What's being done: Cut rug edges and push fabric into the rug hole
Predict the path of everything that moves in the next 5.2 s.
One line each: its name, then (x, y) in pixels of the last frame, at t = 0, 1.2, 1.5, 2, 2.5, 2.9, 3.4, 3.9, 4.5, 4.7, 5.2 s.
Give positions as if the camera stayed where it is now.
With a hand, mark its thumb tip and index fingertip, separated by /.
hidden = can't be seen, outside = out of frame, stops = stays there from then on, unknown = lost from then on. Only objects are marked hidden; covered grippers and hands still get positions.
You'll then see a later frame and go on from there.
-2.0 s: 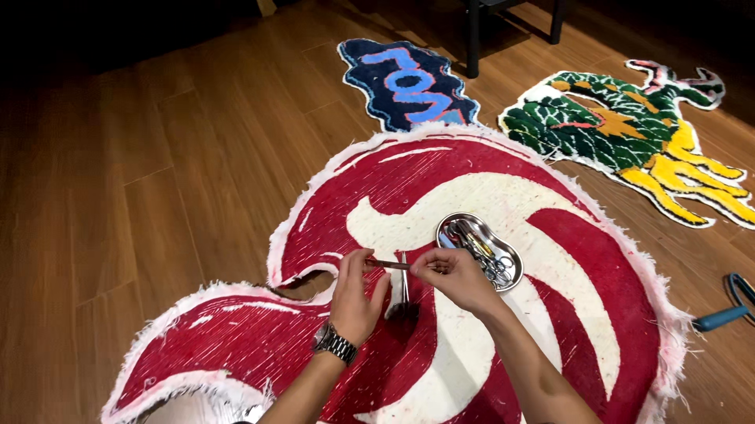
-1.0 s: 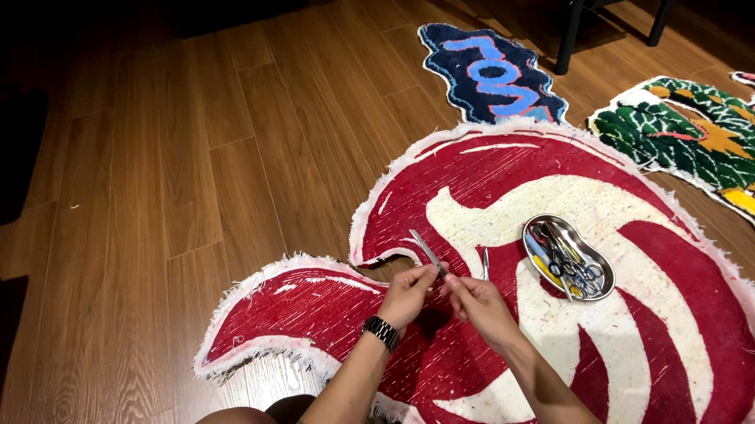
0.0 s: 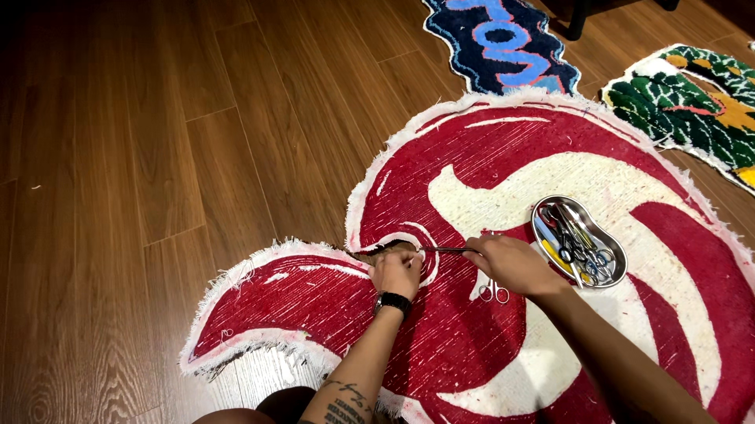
metal scalpel: (453, 250) (440, 243) (441, 243) (439, 245) (442, 245) (439, 246) (454, 231) (457, 232) (434, 265) (431, 271) (427, 274)
left hand: (420, 257)/(417, 259) (420, 260)/(421, 259) (418, 261)/(421, 259) (418, 262)/(421, 258) (418, 262)/(420, 259) (419, 262)/(420, 259) (425, 265)/(423, 259) (421, 265)/(411, 264) (405, 267)/(403, 269) stops
right hand: (471, 258)/(470, 257) (449, 243)/(462, 244) (454, 241)/(466, 246) (457, 240)/(465, 248) (457, 242)/(468, 248) (452, 241)/(461, 247) (463, 238)/(473, 247) (471, 244)/(463, 249) (441, 277)/(451, 285) (439, 284)/(447, 289) (435, 287)/(445, 294)

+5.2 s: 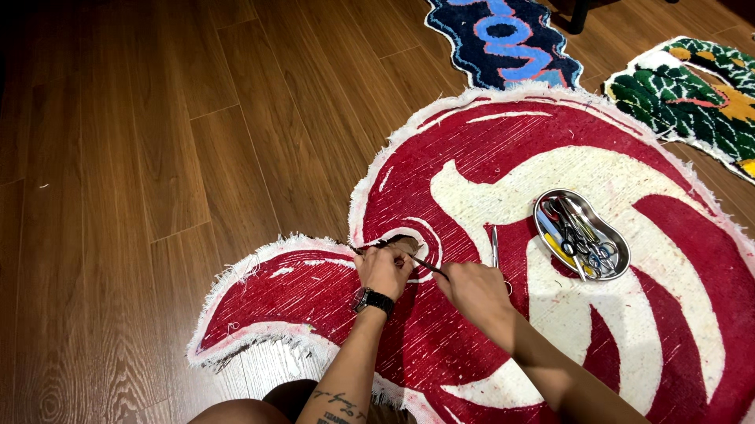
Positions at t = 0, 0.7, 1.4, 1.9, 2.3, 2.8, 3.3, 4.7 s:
metal scalpel: (432, 269) (429, 270) (430, 273) (470, 255) (443, 232) (430, 233) (425, 234) (436, 237)
left hand: (407, 262)/(406, 264) (404, 261)/(406, 266) (404, 263)/(405, 268) (422, 261)/(420, 257) (427, 264)/(426, 265) (423, 268)/(425, 264) (422, 270)/(417, 263) (427, 255)/(426, 258)
right hand: (439, 281)/(449, 288) (436, 285)/(445, 291) (437, 290)/(447, 294) (472, 271)/(467, 276) (439, 246)/(443, 247) (430, 253)/(432, 255) (428, 255)/(429, 258) (436, 256)/(441, 247)

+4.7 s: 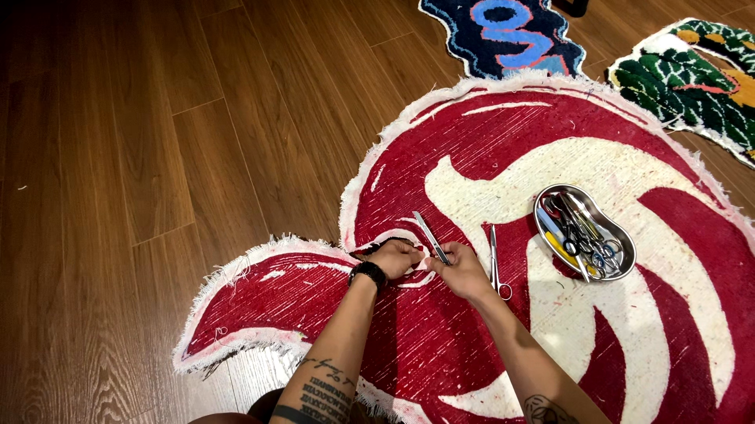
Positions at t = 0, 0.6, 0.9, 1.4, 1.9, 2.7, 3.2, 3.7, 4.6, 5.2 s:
metal scalpel: (433, 240) (439, 239) (438, 239) (437, 243) (441, 245) (446, 276) (448, 272) (445, 272) (446, 277) (452, 280)
left hand: (424, 259)/(423, 262) (417, 255)/(418, 261) (417, 260)/(420, 265) (423, 276)/(421, 258) (415, 265)/(412, 265) (413, 261)/(416, 263) (412, 262)/(412, 263) (413, 262)/(414, 263) stops
right hand: (433, 261)/(438, 251) (431, 263)/(433, 248) (432, 264)/(433, 249) (429, 267)/(431, 253) (442, 258)/(435, 258) (452, 288)/(454, 286) (448, 282)/(449, 283) (444, 282)/(448, 284) (446, 287)/(450, 289) (452, 288)/(454, 289)

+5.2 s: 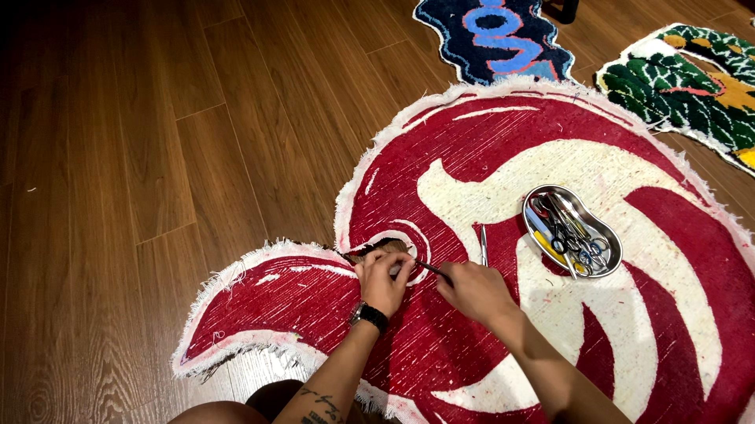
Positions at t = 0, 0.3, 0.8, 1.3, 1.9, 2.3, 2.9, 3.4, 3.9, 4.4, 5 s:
metal scalpel: (433, 270) (451, 266) (445, 259) stops
left hand: (409, 262)/(408, 262) (416, 272)/(407, 253) (416, 284)/(410, 274) (426, 296)/(413, 273) (425, 291)/(414, 281) (427, 295)/(415, 283) (429, 299)/(414, 272) (430, 301)/(415, 272) (403, 276)/(394, 256) (400, 286)/(398, 282) (406, 293)/(403, 272)
right hand: (442, 284)/(445, 286) (455, 276)/(450, 273) (426, 260)/(411, 244) (425, 261)/(418, 262) (431, 261)/(419, 258) (440, 269)/(421, 264) (426, 271)/(421, 263) (422, 278)/(410, 261) (420, 280)/(416, 271) (420, 280)/(413, 267) (422, 288)/(411, 272)

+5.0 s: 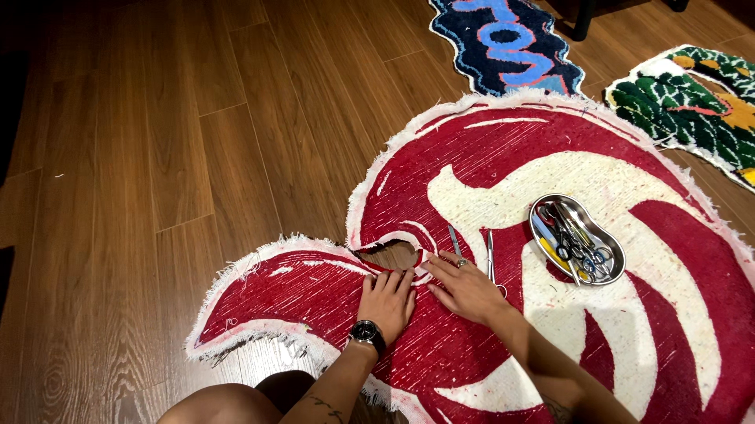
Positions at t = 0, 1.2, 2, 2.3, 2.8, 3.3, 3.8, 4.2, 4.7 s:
left hand: (413, 293)/(411, 272) (412, 293)/(413, 270) (403, 286)/(402, 275) (390, 286)/(392, 277) (385, 291)/(383, 281) (347, 264)/(347, 262) (349, 272)/(347, 271) (340, 284)/(370, 266) (356, 284)/(367, 273)
right hand: (430, 288)/(420, 272) (425, 284)/(423, 259) (448, 274)/(460, 261) (451, 281)/(456, 268) (395, 299)/(385, 278) (387, 304)/(370, 276) (389, 306)/(370, 277) (389, 312)/(382, 286) (395, 297)/(392, 277)

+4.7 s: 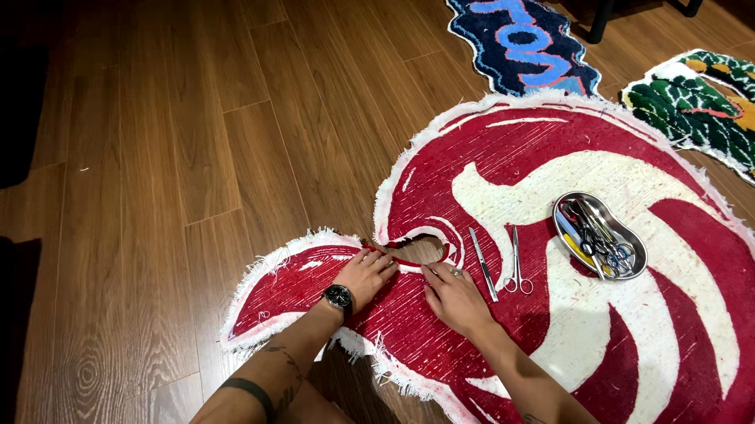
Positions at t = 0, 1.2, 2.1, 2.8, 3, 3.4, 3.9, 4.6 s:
left hand: (385, 279)/(396, 268) (409, 296)/(422, 276) (373, 261)/(376, 251) (372, 263)/(371, 263) (368, 263)/(372, 262) (362, 270)/(368, 264) (355, 258)/(364, 244) (343, 256)/(344, 256)
right hand: (426, 292)/(422, 273) (429, 293)/(429, 277) (421, 284)/(426, 264) (389, 260)/(386, 255) (389, 263)/(389, 259) (383, 260)/(383, 261) (373, 259)/(374, 258) (370, 261)/(361, 253)

